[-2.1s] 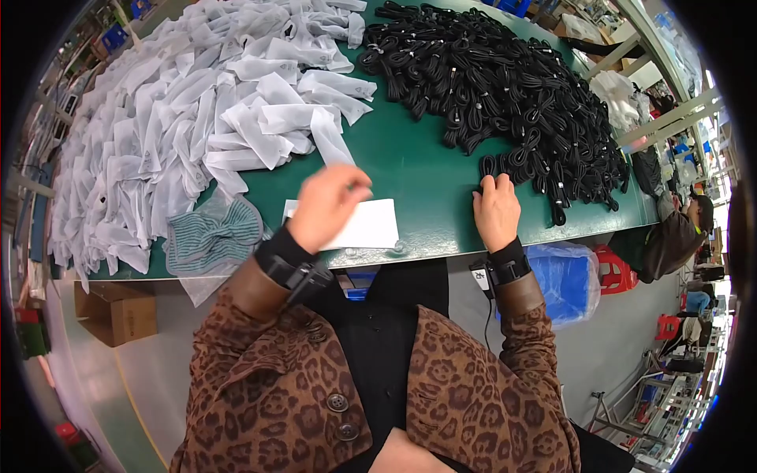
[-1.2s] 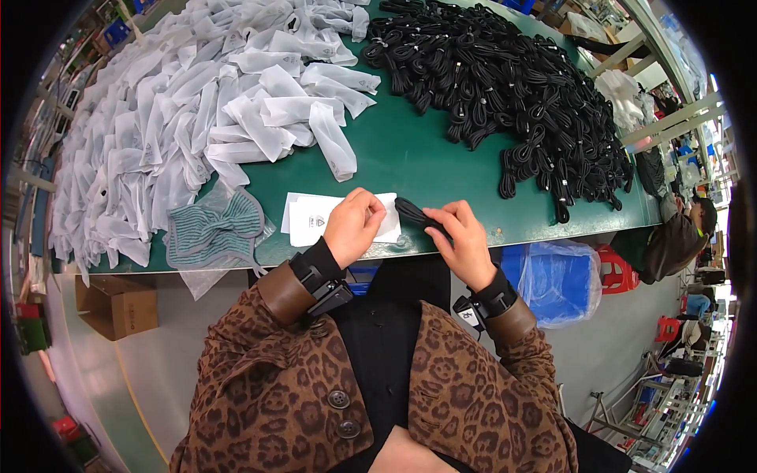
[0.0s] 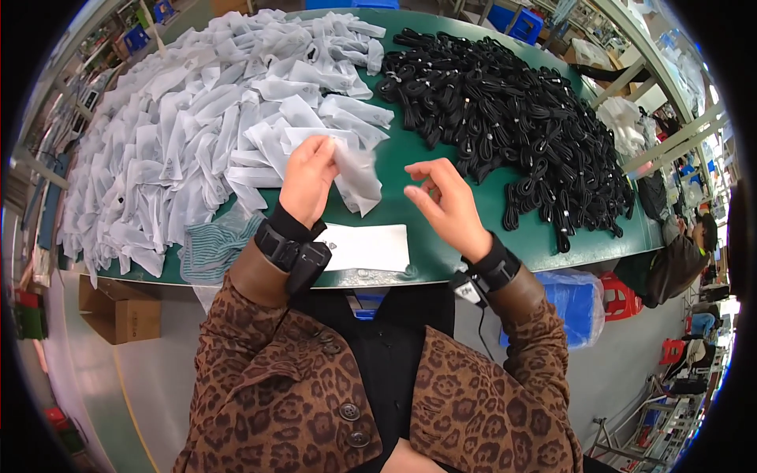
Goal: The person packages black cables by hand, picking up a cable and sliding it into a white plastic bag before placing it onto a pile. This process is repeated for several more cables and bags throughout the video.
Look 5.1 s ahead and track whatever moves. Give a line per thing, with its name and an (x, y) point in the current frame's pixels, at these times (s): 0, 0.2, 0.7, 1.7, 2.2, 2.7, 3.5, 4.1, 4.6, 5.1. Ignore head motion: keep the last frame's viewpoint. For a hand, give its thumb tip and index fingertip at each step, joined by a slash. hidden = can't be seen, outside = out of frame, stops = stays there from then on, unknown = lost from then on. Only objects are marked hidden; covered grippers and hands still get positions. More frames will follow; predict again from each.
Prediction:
white plastic bag: (352, 166) (341, 180) hidden hidden hidden hidden hidden hidden hidden hidden
coiled black cable: hidden hidden hidden hidden hidden (432, 139) (439, 233) (444, 217) (423, 240) (410, 253)
white plastic bag: hidden hidden (356, 249) (356, 249) (356, 249) (356, 249) (341, 245) (338, 243) (338, 244) (339, 235)
striped teal cloth on clear plastic: (218, 247) (218, 247) (218, 247) (218, 247) (218, 247) (228, 252) (235, 250) stops
left hand: (333, 139)/(343, 146) (314, 147)/(323, 152) (287, 114)/(262, 86) unknown
right hand: (407, 192)/(410, 172) (361, 171)/(376, 161) (330, 135)/(354, 104) (380, 104)/(387, 94) (413, 162)/(405, 147) (440, 166)/(439, 149) (448, 250)/(447, 227) (441, 237)/(443, 222) (423, 248)/(424, 228) (416, 266)/(413, 244)

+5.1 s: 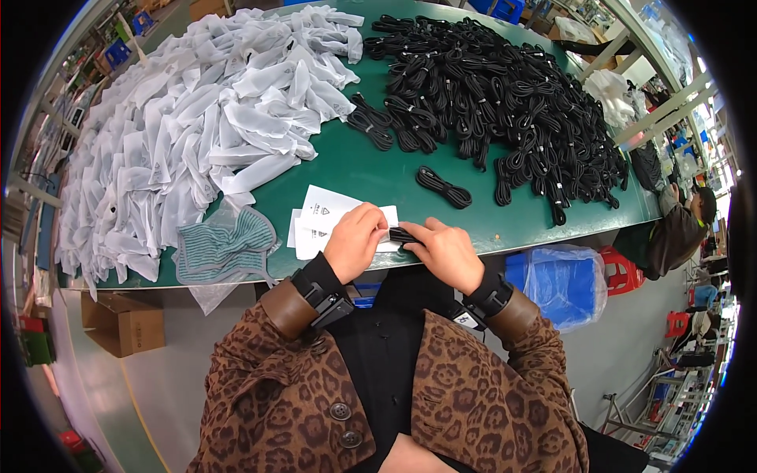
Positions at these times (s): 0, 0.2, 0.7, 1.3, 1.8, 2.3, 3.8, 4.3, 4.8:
coiled black cable: (403, 235) (407, 232) (390, 237) (421, 213) hidden hidden hidden hidden hidden
white plastic bag: (331, 222) (337, 220) (359, 225) (380, 232) (282, 118) (264, 131) hidden hidden hidden
coiled black cable: (444, 187) (444, 187) (444, 187) (444, 187) (440, 184) (425, 207) (394, 213) hidden hidden
white plastic bag: hidden hidden hidden hidden (348, 231) (335, 234) (375, 229) (286, 131) (244, 110)
coiled black cable: hidden hidden hidden hidden hidden hidden hidden (420, 133) (426, 188)
left hand: (380, 230)/(380, 226) (385, 227)/(382, 221) (371, 222)/(373, 216) (389, 212)/(384, 206) (234, 102)/(243, 95) (390, 235)/(386, 228) (382, 202)/(378, 199) (273, 95)/(275, 97) (373, 215)/(373, 201)
right hand: (410, 248)/(406, 226) (413, 245)/(408, 223) (402, 244)/(406, 231) (409, 226)/(422, 204) (452, 182)/(456, 163) (431, 221)/(431, 200) (410, 213)/(406, 189) (406, 162)/(409, 147) (434, 195)/(432, 176)

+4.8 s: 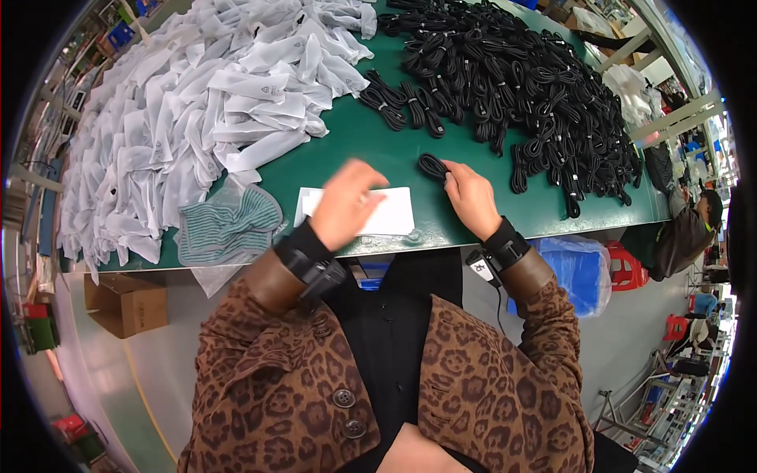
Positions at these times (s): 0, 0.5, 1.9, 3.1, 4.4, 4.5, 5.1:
coiled black cable: (438, 170) (434, 206) hidden hidden hidden hidden hidden
white plastic bag: (373, 212) (344, 215) (293, 81) (323, 90) hidden hidden hidden
coiled black cable: hidden hidden (381, 98) (449, 194) hidden hidden hidden
white plastic bag: hidden hidden (358, 215) (344, 214) (277, 93) (270, 94) hidden
coiled black cable: hidden hidden hidden (413, 148) (408, 143) (409, 144) (436, 195)
left hand: (383, 198)/(383, 183) (395, 209)/(391, 206) (279, 72)/(283, 67) (394, 207)/(390, 205) (251, 64)/(255, 58) (245, 66)/(244, 58) (403, 221)/(398, 214)
right hand: (446, 179)/(445, 158) (445, 220)/(439, 194) (386, 124)/(387, 99) (456, 206)/(470, 205) (424, 166)/(421, 143) (423, 167)/(420, 144) (450, 196)/(436, 175)

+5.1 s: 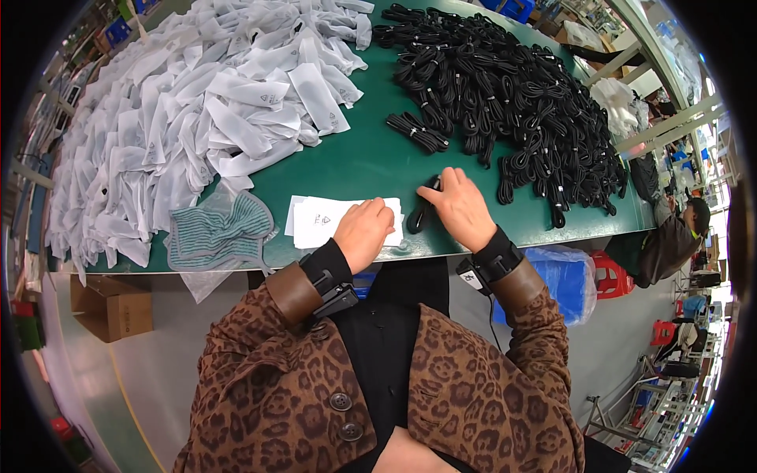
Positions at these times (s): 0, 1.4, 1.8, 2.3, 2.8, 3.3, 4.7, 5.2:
coiled black cable: (423, 205) (426, 231) (420, 230) (340, 111) (371, 151) (381, 175) hidden hidden
white plastic bag: (335, 222) (356, 197) (387, 230) (348, 132) (385, 178) (387, 191) hidden hidden
coiled black cable: (413, 135) (413, 135) (413, 135) (413, 135) (413, 135) (413, 135) (428, 184) (433, 217)
white plastic bag: hidden hidden hidden (360, 225) (360, 225) (360, 225) (332, 223) (331, 223)
left hand: (391, 229)/(387, 223) (391, 230)/(391, 227) (389, 223)/(392, 219) (322, 114)/(327, 115) (371, 124)/(386, 127) (383, 143)/(391, 150) (391, 227)/(386, 224) (384, 218)/(380, 217)
right hand: (437, 206)/(425, 184) (425, 221)/(424, 222) (419, 226)/(414, 216) (415, 161)/(419, 135) (390, 170)/(384, 145) (398, 165)/(402, 148) (440, 196)/(441, 184) (448, 234)/(445, 213)

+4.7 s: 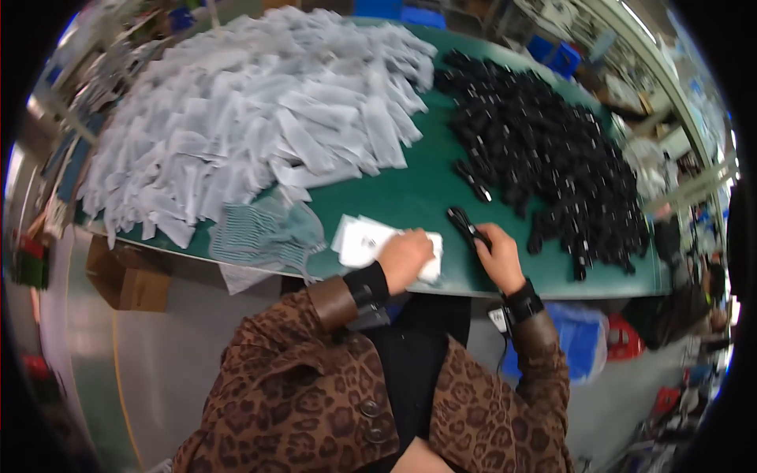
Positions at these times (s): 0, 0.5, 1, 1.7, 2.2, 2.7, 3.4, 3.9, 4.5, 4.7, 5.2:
coiled black cable: (468, 228) (469, 258) (455, 274) hidden hidden hidden hidden hidden hidden hidden hidden
white plastic bag: (376, 248) (376, 248) (386, 233) (410, 185) (327, 128) hidden hidden hidden hidden hidden hidden
coiled black cable: (473, 181) (473, 181) (473, 181) (473, 181) (471, 200) (462, 254) (451, 263) (466, 256) (456, 246) (458, 249) (462, 256)
white plastic bag: hidden hidden hidden (399, 250) (378, 247) (377, 247) (377, 246) (395, 249) (395, 249) (395, 249) (376, 247)
left hand: (429, 262)/(425, 258) (425, 252)/(421, 251) (426, 252)/(425, 249) (384, 149)/(386, 151) (428, 262)/(431, 249) (429, 259)/(424, 255) (422, 254)/(420, 252) (348, 235)/(347, 226) (288, 234)/(281, 221) (344, 240)/(339, 225) (423, 257)/(423, 250)
right hand: (478, 240)/(480, 230) (480, 276)/(481, 256) (467, 287)/(466, 267) (471, 210)/(474, 195) (475, 215)/(478, 202) (470, 272)/(472, 245) (462, 279)/(459, 253) (473, 274)/(473, 250) (465, 263)/(467, 239) unknown

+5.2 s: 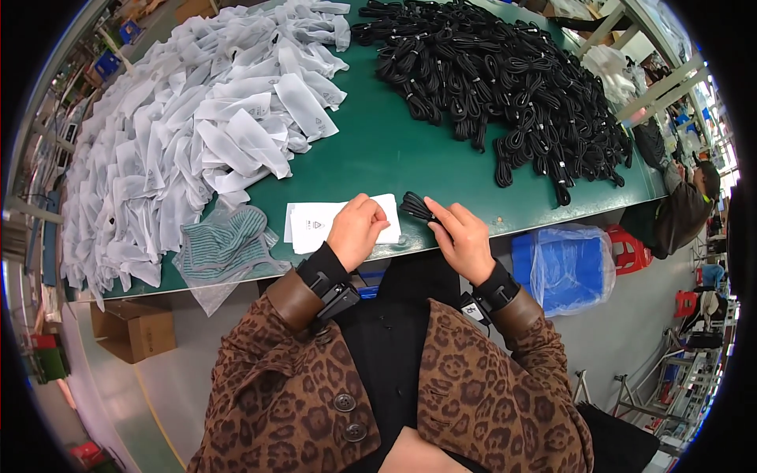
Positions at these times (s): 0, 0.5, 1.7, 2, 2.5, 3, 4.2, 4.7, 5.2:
coiled black cable: (420, 209) (406, 221) (398, 200) hidden hidden hidden hidden hidden hidden
white plastic bag: (331, 225) (328, 218) (386, 226) (286, 120) (229, 109) (229, 109) (229, 109) hidden hidden
coiled black cable: hidden hidden hidden hidden (480, 149) (424, 203) (401, 206) hidden hidden
white plastic bag: hidden hidden hidden (336, 227) (330, 226) (330, 225) (378, 213) (229, 110) (229, 110)
coiled black cable: hidden hidden hidden hidden hidden (502, 160) (502, 160) (507, 159) (446, 185)
left hand: (383, 221)/(380, 214) (377, 218)/(375, 214) (388, 194)/(383, 191) (231, 112)/(239, 110) (390, 227)/(386, 218) (379, 216)/(376, 213) (381, 199)/(377, 196) (189, 125)/(181, 121) (394, 226)/(391, 220)
right hand: (434, 224)/(428, 197) (426, 232)/(410, 211) (410, 204)/(408, 184) (453, 141)/(453, 130) (467, 156)/(477, 146) (435, 214)/(432, 194) (406, 217)/(404, 201) (507, 173)/(516, 163) (469, 192)/(466, 183)

